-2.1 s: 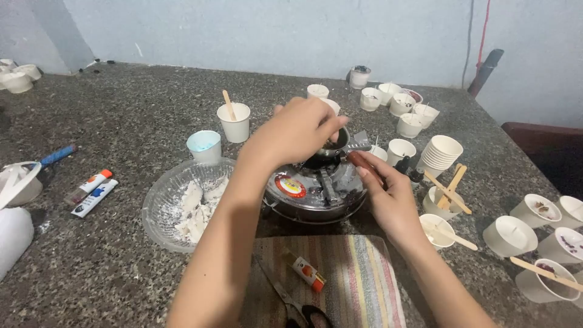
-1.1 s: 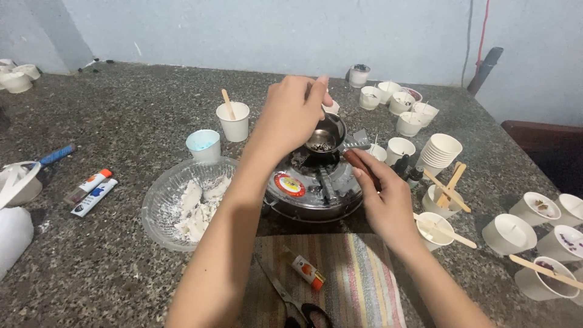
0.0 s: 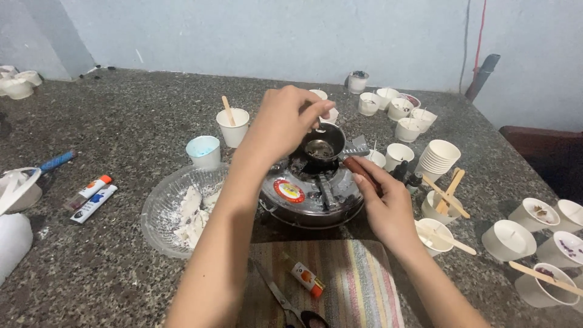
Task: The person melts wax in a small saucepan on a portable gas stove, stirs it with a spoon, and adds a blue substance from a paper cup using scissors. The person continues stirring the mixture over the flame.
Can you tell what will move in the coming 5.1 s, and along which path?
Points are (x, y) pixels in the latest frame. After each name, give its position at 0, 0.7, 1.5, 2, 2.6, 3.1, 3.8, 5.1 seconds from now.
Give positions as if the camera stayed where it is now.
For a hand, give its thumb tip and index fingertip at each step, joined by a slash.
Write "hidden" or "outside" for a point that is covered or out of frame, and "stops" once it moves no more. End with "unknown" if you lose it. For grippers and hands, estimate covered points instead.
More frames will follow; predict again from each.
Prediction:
small saucepan with wooden handle: (322, 144) (322, 146) (329, 140) (331, 144) (323, 140) (325, 144) (325, 140) (320, 156)
metal spoon: (319, 126) (310, 144) hidden hidden (314, 139) (324, 138) hidden hidden
left hand: (329, 104)/(329, 119) (321, 114)/(317, 128) (325, 97)/(314, 122) (350, 108)/(342, 133) (331, 95)/(324, 114) (344, 100)/(335, 122) (333, 88)/(323, 114) (337, 106)/(322, 130)

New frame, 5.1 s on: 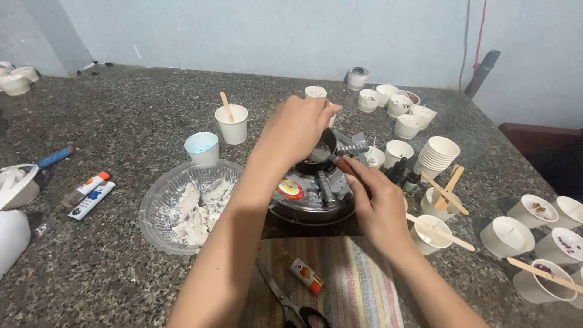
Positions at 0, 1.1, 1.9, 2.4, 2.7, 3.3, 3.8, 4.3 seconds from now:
left hand: (336, 102)/(321, 126) (341, 113)/(332, 140) (333, 106)/(322, 126) (343, 114)/(334, 122) (336, 109)/(327, 137) (325, 101)/(315, 127) (341, 116)/(335, 144) (342, 114)/(334, 145)
right hand: (348, 176)/(344, 157) (347, 178)/(344, 161) (342, 180)/(343, 161) (341, 180)/(342, 160) (331, 184)/(332, 164) (314, 196)/(324, 170) stops

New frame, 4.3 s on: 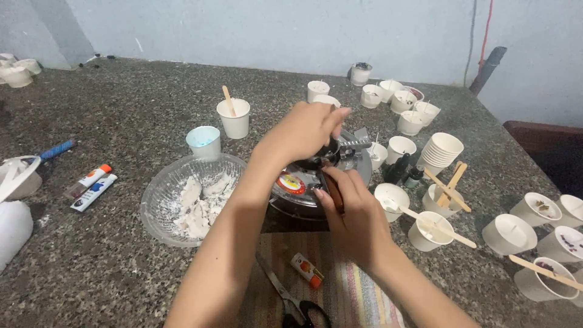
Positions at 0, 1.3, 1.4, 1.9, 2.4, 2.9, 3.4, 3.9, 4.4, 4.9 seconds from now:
metal spoon: hidden (326, 126) hidden hidden hidden hidden hidden (336, 117) (323, 130) (323, 122)
left hand: (345, 108)/(336, 140) (338, 112)/(334, 142) (333, 108)/(322, 133) (330, 105)/(317, 128) (329, 100)/(317, 124) (335, 102)/(323, 127) (347, 113)/(339, 142) (350, 113)/(340, 143) (338, 107)/(332, 139) (340, 113)/(323, 135)
right hand: (318, 190)/(325, 169) (325, 189)/(323, 190) stops

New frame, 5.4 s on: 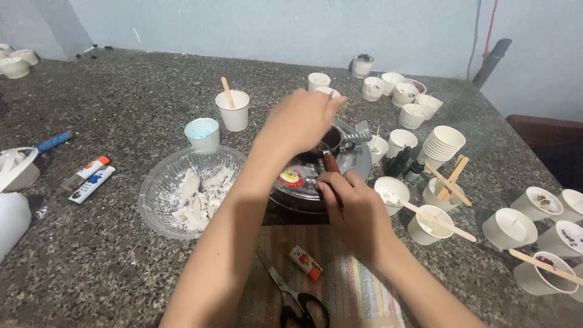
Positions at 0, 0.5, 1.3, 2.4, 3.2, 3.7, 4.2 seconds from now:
metal spoon: (324, 106) (325, 99) (337, 107) hidden hidden (333, 105) (333, 104)
left hand: (342, 99)/(328, 127) (336, 97)/(321, 120) (350, 105)/(340, 138) (340, 101)/(324, 124) (353, 110)/(340, 136) (347, 103)/(336, 135) (346, 105)/(333, 134)

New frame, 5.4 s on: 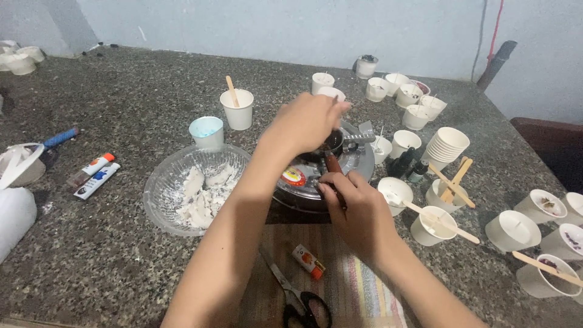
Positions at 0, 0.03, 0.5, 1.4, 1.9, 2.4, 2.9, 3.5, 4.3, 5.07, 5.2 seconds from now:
small saucepan with wooden handle: (327, 145) (327, 148) (327, 147) (314, 133) (319, 123) (322, 123) (324, 122) (366, 104) (445, 149) (456, 149) (458, 150)
metal spoon: hidden hidden hidden (318, 106) (316, 120) (325, 109) (318, 124) (340, 86) (426, 138) (435, 138) (437, 138)
white paper cup with wax: (433, 226) (433, 226) (433, 226) (433, 226) (433, 226) (433, 226) (433, 226) (433, 226) (443, 230) (452, 240) (454, 244)
wooden craft stick: (441, 222) (441, 222) (441, 222) (441, 222) (441, 222) (441, 222) (441, 222) (450, 228) (460, 234) (462, 240) (462, 242)
left hand: (345, 106)/(335, 131) (348, 108)/(339, 135) (353, 114)/(342, 142) (331, 77)/(327, 99) (322, 85)/(321, 108) (332, 81)/(335, 105) (327, 85)/(322, 100) (313, 33)/(289, 39) (445, 261)/(428, 209) (445, 258)/(424, 232) (445, 262)/(424, 239)
right hand: (323, 186)/(322, 183) (323, 186)/(322, 183) (321, 187)/(322, 183) (349, 171)/(345, 149) (353, 170)/(349, 146) (354, 167)/(351, 142) (356, 166)/(352, 143) (417, 149)/(409, 128) (500, 200)/(493, 181) (513, 206)/(503, 184) (515, 208)/(503, 184)

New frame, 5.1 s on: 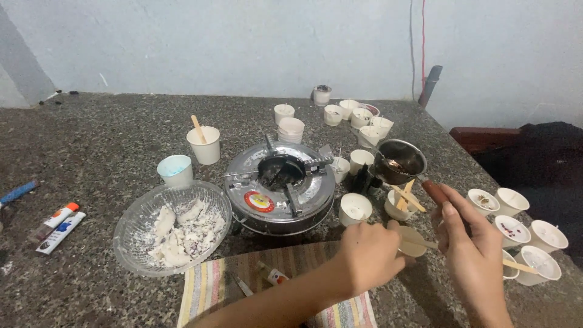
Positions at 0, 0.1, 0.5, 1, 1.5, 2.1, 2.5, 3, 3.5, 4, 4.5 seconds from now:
small saucepan with wooden handle: (400, 161) (401, 162) (395, 168) (363, 194) (363, 200) stops
metal spoon: (381, 154) (382, 154) (375, 161) (358, 199) (345, 195) (328, 201) stops
paper cup with blue substance: (176, 171) (176, 171) (176, 171) (176, 171) (176, 171) (176, 171) (176, 171) (176, 171) (174, 165) (203, 131) (223, 156)
white and orange lighter: (274, 277) (274, 277) (274, 277) (274, 277) (274, 277) (274, 277) (275, 277) (264, 266) stops
black-handled scissors: (244, 288) (244, 288) (244, 288) (244, 288) (244, 288) (244, 288) (244, 288) (244, 288) (244, 288) (258, 294) (272, 300)
left hand: (405, 260)/(386, 238) (406, 263)/(386, 245) (417, 270)/(377, 252) (372, 186)/(329, 194) (349, 163)/(308, 176) (270, 122)/(257, 120) (190, 159)/(194, 160) (149, 154)/(147, 154) (179, 183)/(175, 143) (220, 156)/(181, 94) (234, 185)/(207, 122)
right hand: (448, 205)/(439, 187) (449, 207)/(438, 187) (439, 217)/(432, 197) (381, 246)/(388, 222) (331, 256)/(355, 231) (328, 242)/(336, 213) (280, 287)/(279, 273) (268, 276)/(264, 267) (280, 307)/(274, 300) unknown

